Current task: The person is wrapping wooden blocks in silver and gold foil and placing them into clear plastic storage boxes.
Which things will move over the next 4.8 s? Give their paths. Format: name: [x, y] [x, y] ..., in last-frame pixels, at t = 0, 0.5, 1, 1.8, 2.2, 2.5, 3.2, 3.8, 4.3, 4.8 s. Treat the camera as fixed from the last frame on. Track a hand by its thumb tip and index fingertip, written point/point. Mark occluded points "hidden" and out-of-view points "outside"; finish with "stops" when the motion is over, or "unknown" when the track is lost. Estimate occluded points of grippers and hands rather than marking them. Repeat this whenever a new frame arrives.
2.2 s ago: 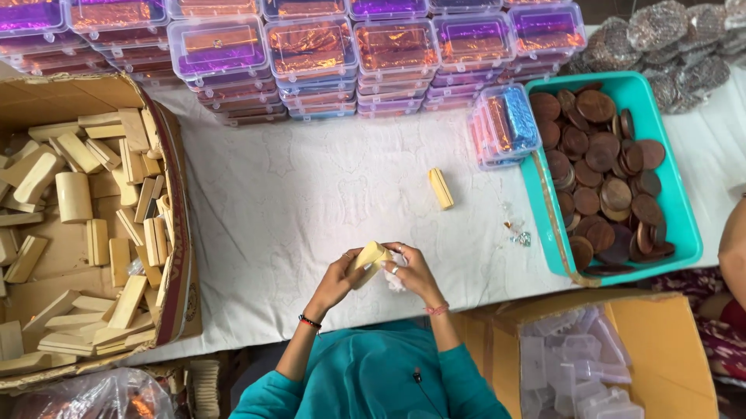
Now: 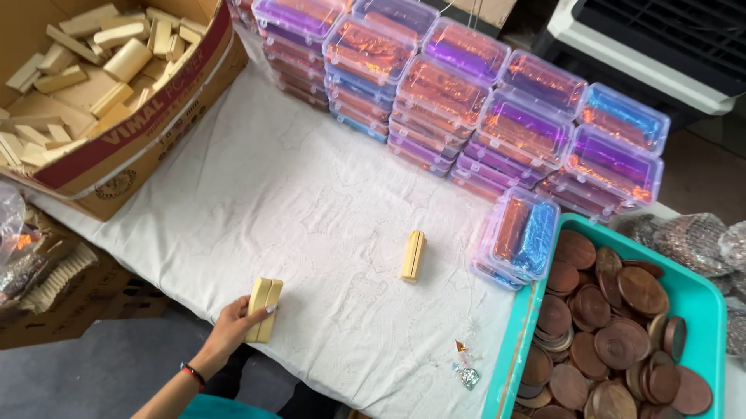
pale wooden block: [263, 308] [284, 275] [361, 209] [315, 184] stops
white wiping cloth: hidden hidden hidden [269, 218] [273, 218] [328, 204] [256, 189] [321, 197] [307, 213] [372, 170]
clear hinged plastic box: hidden hidden hidden [314, 210] [303, 219] [295, 221] [332, 199] [289, 178] [283, 194] [302, 221]
left hand: [270, 309]/[263, 302] [292, 282]/[287, 268] [360, 222]/[372, 196] [270, 198]/[323, 212] [261, 208]/[316, 218] [252, 202]/[308, 201] [289, 190]/[327, 206] [249, 159]/[298, 164] [256, 162]/[300, 187] [280, 200]/[306, 191]

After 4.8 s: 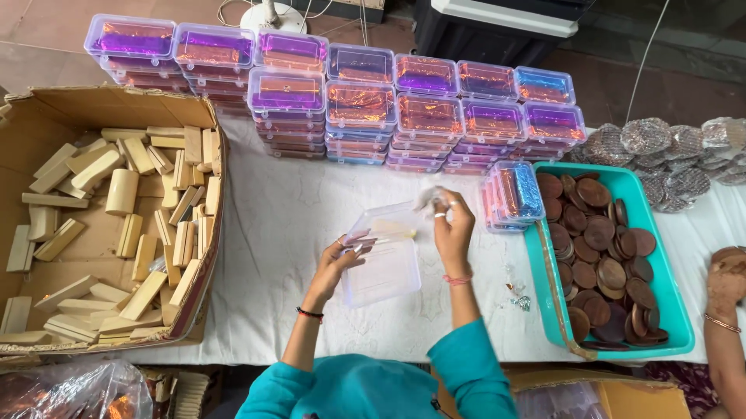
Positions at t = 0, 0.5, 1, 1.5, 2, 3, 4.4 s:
white wiping cloth: [430, 200] [381, 221] [374, 214] [363, 234] [380, 234] [369, 259] [370, 248]
clear hinged plastic box: [381, 258] [383, 262] [383, 260] [376, 247] [350, 231] [360, 236] [367, 243]
left hand: [360, 250]/[367, 234] [361, 246]/[374, 238] [361, 249]/[370, 233] [343, 237]/[357, 234] [315, 231]/[336, 217] [332, 241]/[341, 224] [337, 233]/[362, 225]
right hand: [440, 208]/[440, 192] [394, 225]/[393, 211] [383, 225]/[379, 214] [381, 242]/[374, 233] [378, 269]/[369, 248] [372, 251]/[363, 245] [379, 264]/[374, 251]

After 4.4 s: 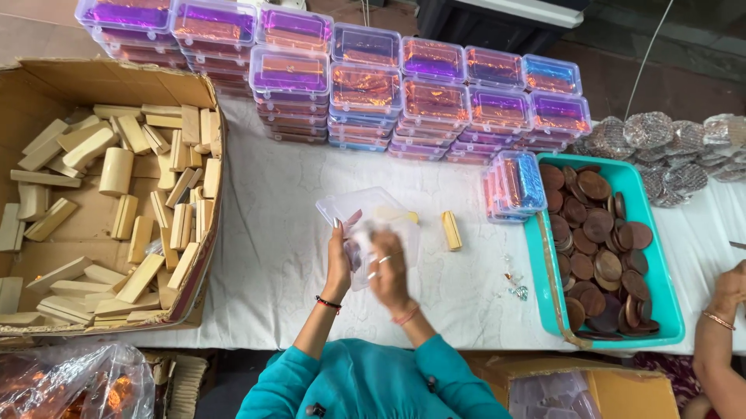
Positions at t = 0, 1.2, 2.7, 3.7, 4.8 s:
white wiping cloth: [371, 237] [391, 211] [415, 311] [422, 309] [252, 246]
clear hinged plastic box: [367, 233] [377, 234] [317, 225] [322, 205] [322, 205]
left hand: [337, 221]/[362, 215] [345, 230]/[369, 221] [361, 236]/[339, 205] [310, 361]/[298, 338] outside
right hand: [379, 254]/[374, 240] [387, 224]/[378, 197] [420, 303]/[415, 298] [425, 295]/[418, 289] [260, 244]/[260, 227]

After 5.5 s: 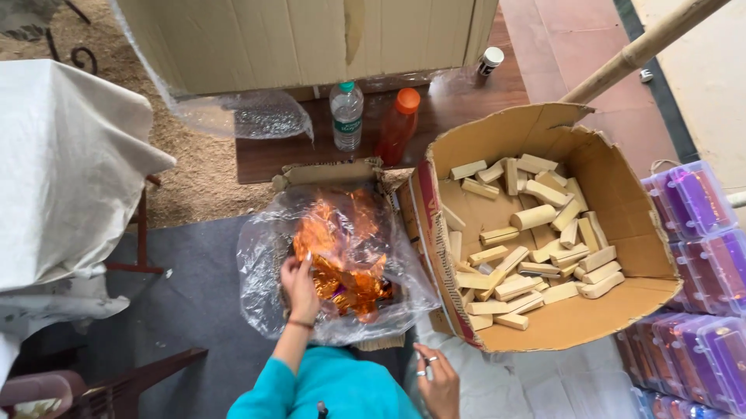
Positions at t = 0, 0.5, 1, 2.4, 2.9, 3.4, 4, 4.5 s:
orange-gold and silver foil sheet: [325, 242] [326, 263] [439, 369] outside outside outside outside outside
left hand: [306, 257]/[298, 252] [321, 295]/[312, 281] [401, 392]/[412, 388] outside outside outside outside outside
right hand: [421, 358]/[418, 344] [362, 355]/[368, 330] [450, 387]/[450, 368] outside outside outside outside outside

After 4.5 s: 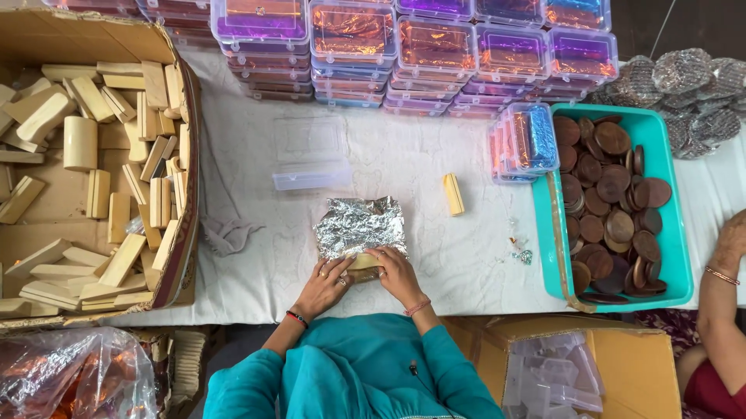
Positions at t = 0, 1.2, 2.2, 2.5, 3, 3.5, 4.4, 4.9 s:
orange-gold and silver foil sheet: [360, 236] [362, 237] [363, 235] [362, 241] [360, 247] [364, 252] [372, 242] [371, 243]
left hand: [347, 284]/[349, 277] [323, 230]/[321, 223] [361, 258]/[368, 239] [362, 259]/[366, 239] [360, 260]/[357, 243] [352, 260]/[364, 247] [362, 251]/[365, 233] [359, 247]/[363, 235]
right hand: [380, 267]/[368, 249] [378, 244]/[377, 241] [382, 223]/[390, 200] [383, 232]/[384, 224] [380, 267]/[378, 246] [388, 266]/[379, 252] [390, 245]/[386, 237] [382, 255]/[384, 237]

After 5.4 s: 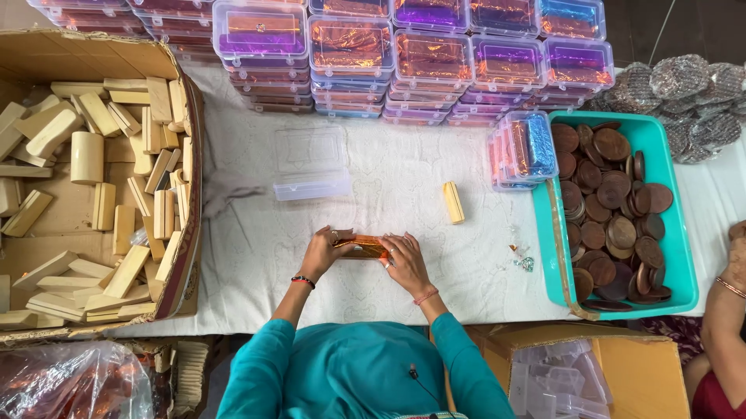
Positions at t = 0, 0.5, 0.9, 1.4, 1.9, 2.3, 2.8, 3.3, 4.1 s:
clear hinged plastic box: [311, 168] [311, 168] [327, 197] [366, 223] [362, 219] stops
orange-gold and silver foil sheet: [364, 247] [365, 236] [399, 226] [372, 244] [349, 228] [351, 227] stops
left hand: [355, 246]/[355, 237] [314, 208]/[308, 194] [325, 224]/[327, 221] [346, 264]/[350, 258] [349, 274]/[348, 255] [339, 242]/[330, 216] stops
right hand: [379, 259]/[378, 238] [386, 256]/[390, 236] [413, 246]/[407, 245] [389, 248]/[396, 251] [365, 244]/[368, 222] [364, 242]/[368, 220] [364, 241]/[371, 219] [380, 248]/[387, 230] [376, 251]/[382, 232]

